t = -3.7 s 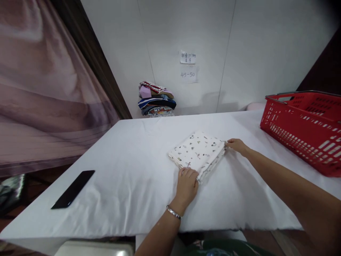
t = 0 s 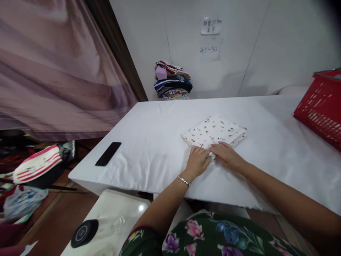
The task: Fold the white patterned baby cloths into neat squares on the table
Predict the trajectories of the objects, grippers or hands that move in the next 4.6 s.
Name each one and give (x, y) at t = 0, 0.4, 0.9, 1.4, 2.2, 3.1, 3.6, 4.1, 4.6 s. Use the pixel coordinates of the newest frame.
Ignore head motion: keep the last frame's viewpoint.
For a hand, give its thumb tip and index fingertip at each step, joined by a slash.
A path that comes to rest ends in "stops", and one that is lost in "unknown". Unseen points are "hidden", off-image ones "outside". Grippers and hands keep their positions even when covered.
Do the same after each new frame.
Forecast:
left hand: (210, 158)/(212, 154) (209, 166)/(209, 163) (212, 159)/(211, 159) (211, 165)/(210, 165) (209, 158)/(209, 157) (209, 155)/(209, 157) (208, 155)/(208, 153) (210, 155)/(210, 155) (208, 154)/(209, 151)
right hand: (217, 154)/(209, 150) (217, 153)/(210, 148) (217, 157)/(211, 149) (217, 155)/(211, 149) (217, 158)/(211, 147) (216, 153)/(211, 142) (215, 154)/(211, 143) (217, 151)/(214, 149) (217, 151)/(213, 149)

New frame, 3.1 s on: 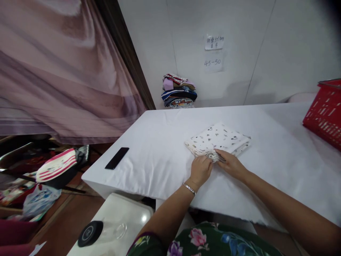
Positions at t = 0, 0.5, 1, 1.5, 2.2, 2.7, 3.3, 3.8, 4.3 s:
right hand: (218, 161)/(213, 150) (217, 161)/(213, 150) (219, 159)/(216, 156) (218, 158)/(215, 157) (220, 160)/(216, 158) (218, 161)/(214, 161) (218, 159)/(214, 156) (219, 162)/(213, 161) (216, 153)/(212, 153)

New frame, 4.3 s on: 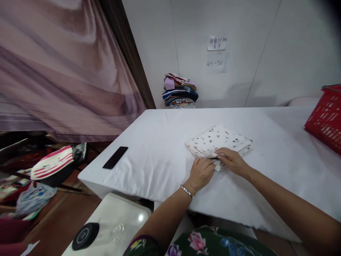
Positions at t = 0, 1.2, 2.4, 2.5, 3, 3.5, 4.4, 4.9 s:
white patterned baby cloth: (219, 143) (217, 145) (217, 144) (219, 144) (241, 163) (223, 155) stops
left hand: (213, 168)/(215, 168) (210, 170)/(214, 164) (208, 168)/(213, 161) (203, 162)/(206, 154) (196, 153)/(195, 138) unknown
right hand: (218, 156)/(214, 156) (241, 148)/(237, 144) (247, 138)/(248, 140) (253, 134)/(252, 136) (299, 130)/(295, 140) (232, 126)/(240, 133) (231, 133)/(233, 132) (232, 132)/(233, 134)

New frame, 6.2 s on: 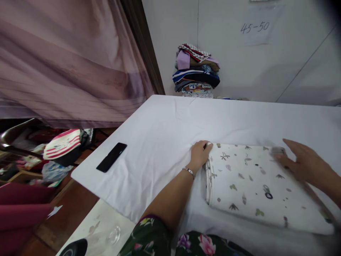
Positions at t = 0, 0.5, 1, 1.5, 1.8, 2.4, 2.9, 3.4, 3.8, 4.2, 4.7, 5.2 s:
white patterned baby cloth: (258, 184) (254, 181) (250, 185) (246, 185) (245, 187) (246, 185) (246, 186) (246, 187) (247, 185) (246, 184) (246, 187) (243, 188)
left hand: (211, 145)/(211, 144) (208, 143)/(206, 140) (208, 176)/(208, 176) (208, 178)/(208, 179) (206, 177)/(208, 176) (208, 180)/(207, 178) (208, 179)/(211, 177) (214, 180)/(210, 186) (214, 188)/(212, 187) (220, 206)/(203, 204) (218, 213)/(202, 206) (220, 203)/(206, 203)
right hand: (274, 157)/(278, 142) (241, 186)/(238, 166) (217, 179)/(217, 177) (215, 180)/(218, 184) (213, 182)/(212, 184) (217, 181)/(215, 179) (214, 181)/(214, 179) (218, 179)/(212, 176) (210, 155)/(209, 145) (211, 151)/(210, 143) (209, 151)/(209, 142) (211, 154)/(214, 147)

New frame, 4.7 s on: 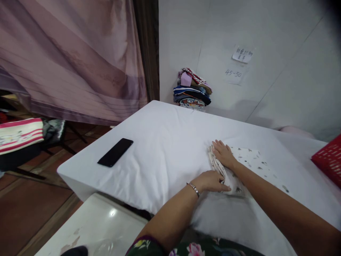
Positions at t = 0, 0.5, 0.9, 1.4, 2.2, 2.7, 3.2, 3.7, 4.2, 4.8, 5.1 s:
left hand: (230, 191)/(217, 188) (232, 182)/(219, 186) (228, 179)/(222, 182) (218, 166)/(217, 168) (218, 160)/(217, 163) (213, 159)/(214, 160) (213, 157)/(214, 159) (214, 159)/(215, 160) (213, 160)/(215, 160) (214, 155)/(215, 160) (215, 158)/(214, 161)
right hand: (213, 150)/(212, 143) (218, 150)/(217, 146) (222, 164)/(219, 159) (222, 162)/(220, 158) (222, 161)/(221, 157) (219, 162)/(217, 158) (217, 152)/(215, 151) (216, 149)/(209, 143) (218, 147)/(214, 144) (214, 147)/(209, 141) (217, 146)/(214, 140)

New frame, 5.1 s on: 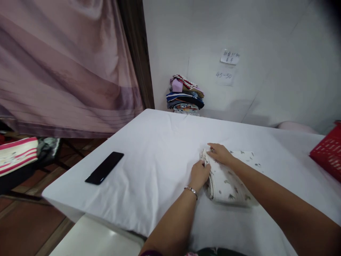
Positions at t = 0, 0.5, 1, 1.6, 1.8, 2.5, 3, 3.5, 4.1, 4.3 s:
white patterned baby cloth: (235, 176) (232, 173) (240, 176) (243, 180) (243, 180) (240, 180) (242, 181) stops
left hand: (208, 165)/(207, 168) (207, 164)/(207, 169) (209, 166)/(206, 167) (212, 181)/(211, 184) (213, 185)/(212, 188) (215, 188)/(213, 193) (215, 193)/(215, 198) (215, 191)/(215, 197) (213, 196)/(216, 199) (212, 189)/(212, 192)
right hand: (209, 152)/(207, 145) (236, 162)/(236, 155) (239, 170)/(237, 161) (220, 185)/(220, 187) (217, 187)/(220, 191) (218, 189)/(220, 192) (220, 191)/(222, 194) stops

